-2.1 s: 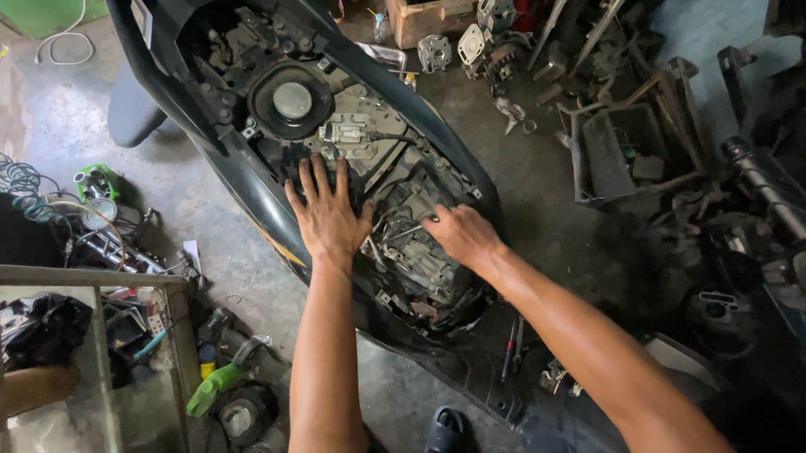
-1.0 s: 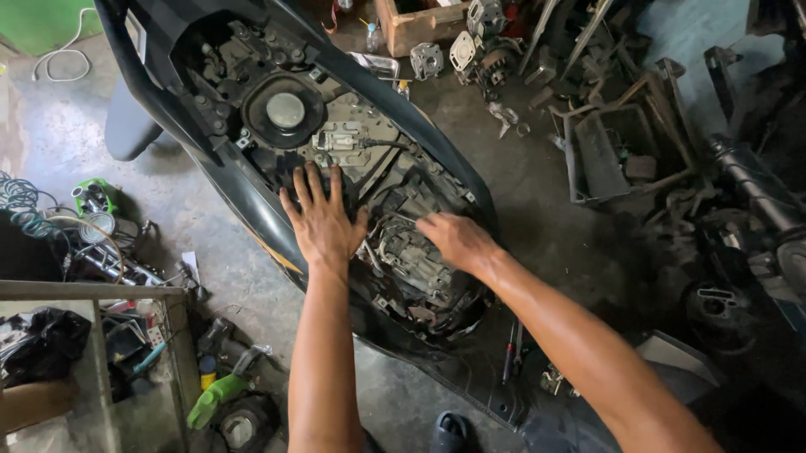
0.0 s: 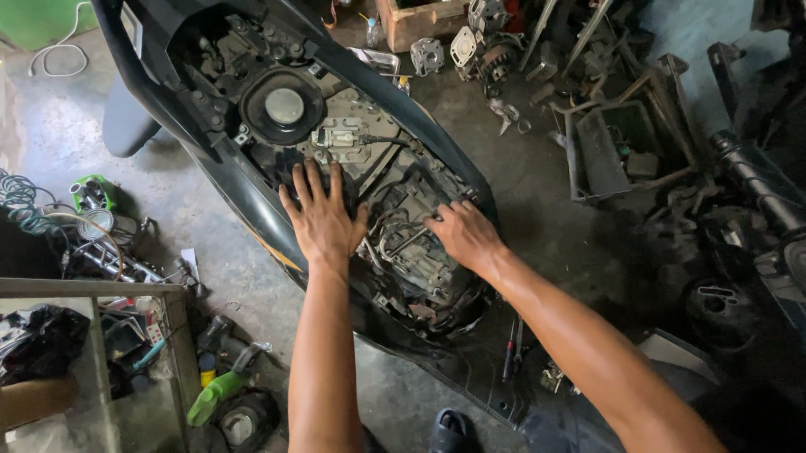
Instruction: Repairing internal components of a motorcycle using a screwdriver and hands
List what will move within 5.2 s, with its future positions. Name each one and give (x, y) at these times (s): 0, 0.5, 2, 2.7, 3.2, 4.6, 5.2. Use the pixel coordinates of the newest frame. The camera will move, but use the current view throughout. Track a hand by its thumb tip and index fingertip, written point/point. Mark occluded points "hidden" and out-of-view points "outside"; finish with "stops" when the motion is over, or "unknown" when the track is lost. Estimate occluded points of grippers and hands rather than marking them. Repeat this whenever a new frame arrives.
metal T-handle socket wrench: (419, 234) (424, 226) (420, 222) (413, 230) (426, 229) (414, 220) (415, 218)
right hand: (437, 229)/(435, 225) (419, 242)/(422, 241) (429, 226)/(417, 219) (428, 221)/(421, 219) (423, 238)/(425, 237) (431, 223)/(427, 222) (425, 229)/(412, 221)

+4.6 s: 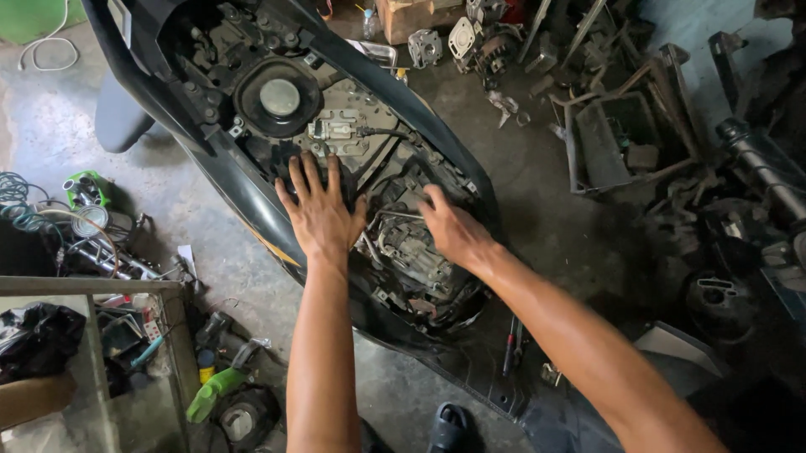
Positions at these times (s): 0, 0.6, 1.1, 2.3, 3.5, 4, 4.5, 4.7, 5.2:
metal T-handle socket wrench: (413, 216) (415, 213) (417, 227) (417, 225) (413, 237) (425, 206) (426, 229) (433, 229) (427, 212)
right hand: (431, 219)/(427, 218) (425, 225)/(411, 216) (417, 233)/(424, 225) (432, 225)/(436, 225) (428, 231)/(426, 227) (441, 215)/(434, 209) (421, 229)/(434, 221) (428, 236)/(435, 238) (441, 218)/(440, 214)

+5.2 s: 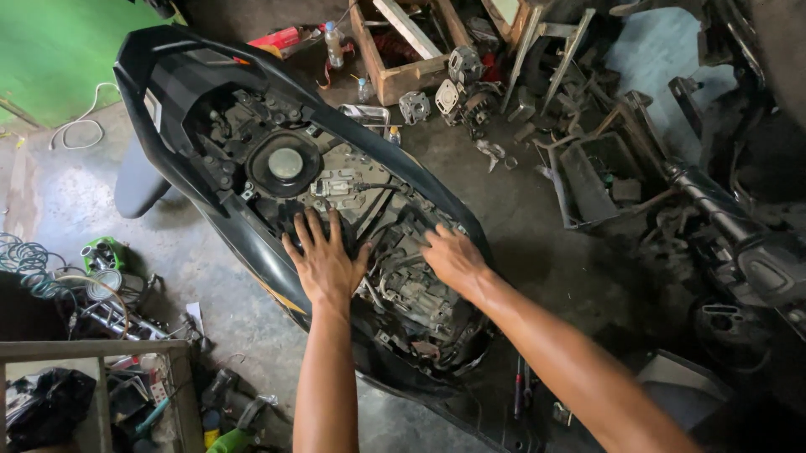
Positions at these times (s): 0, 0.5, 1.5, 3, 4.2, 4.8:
metal T-handle socket wrench: (418, 254) (414, 259) (413, 258) (404, 262) (398, 235) (354, 227)
left hand: (369, 249)/(332, 213) (368, 249)/(330, 214) (369, 246)/(330, 213) (366, 245)/(326, 212) (361, 248)/(321, 211) (349, 237)/(340, 220)
right hand: (432, 259)/(430, 255) (420, 276)/(415, 271) (423, 274)/(409, 265) (417, 263)/(410, 259) (426, 242)/(422, 235) (358, 225)/(359, 218)

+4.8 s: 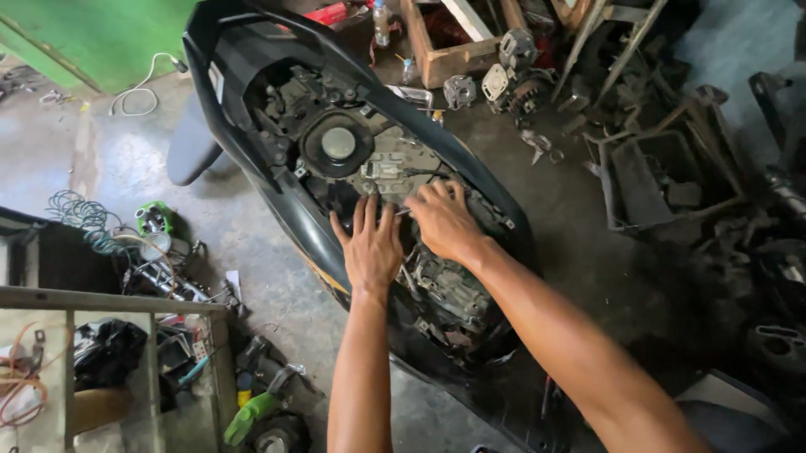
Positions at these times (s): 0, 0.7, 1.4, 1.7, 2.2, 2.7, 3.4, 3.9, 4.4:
metal T-handle socket wrench: (405, 211) (430, 201) stops
left hand: (399, 220)/(392, 203) (390, 211)/(382, 202) (396, 195)/(392, 187) (400, 188)/(397, 180) (409, 186)/(402, 185) (408, 187)/(399, 186) (412, 183)/(404, 181) (415, 178)/(406, 174) (414, 177)/(404, 176)
right hand: (410, 210)/(411, 204) (486, 265)/(488, 260) (473, 245)/(487, 245) (476, 240)/(488, 239) (476, 243)/(484, 242) (473, 241)/(474, 244) (469, 232)/(479, 234) (475, 234)/(482, 237) (480, 236)/(484, 239)

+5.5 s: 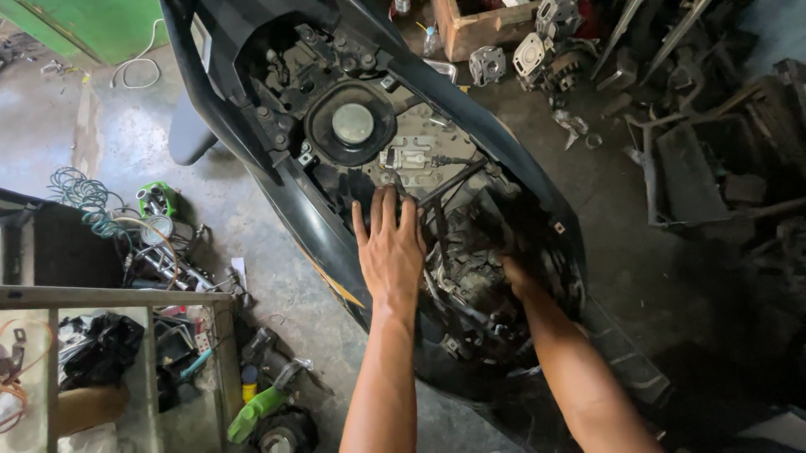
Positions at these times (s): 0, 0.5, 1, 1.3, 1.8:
metal T-handle socket wrench: (440, 220) (440, 220) (439, 224) (463, 249) (521, 310)
left hand: (420, 211)/(407, 206) (416, 222)/(406, 216) (428, 235)/(412, 231) (451, 260)/(440, 247) (490, 313)/(500, 299)
right hand: (483, 261)/(482, 266) (494, 278)/(495, 260) (455, 237)/(457, 206) (473, 258)/(488, 250) (520, 314)/(549, 312)

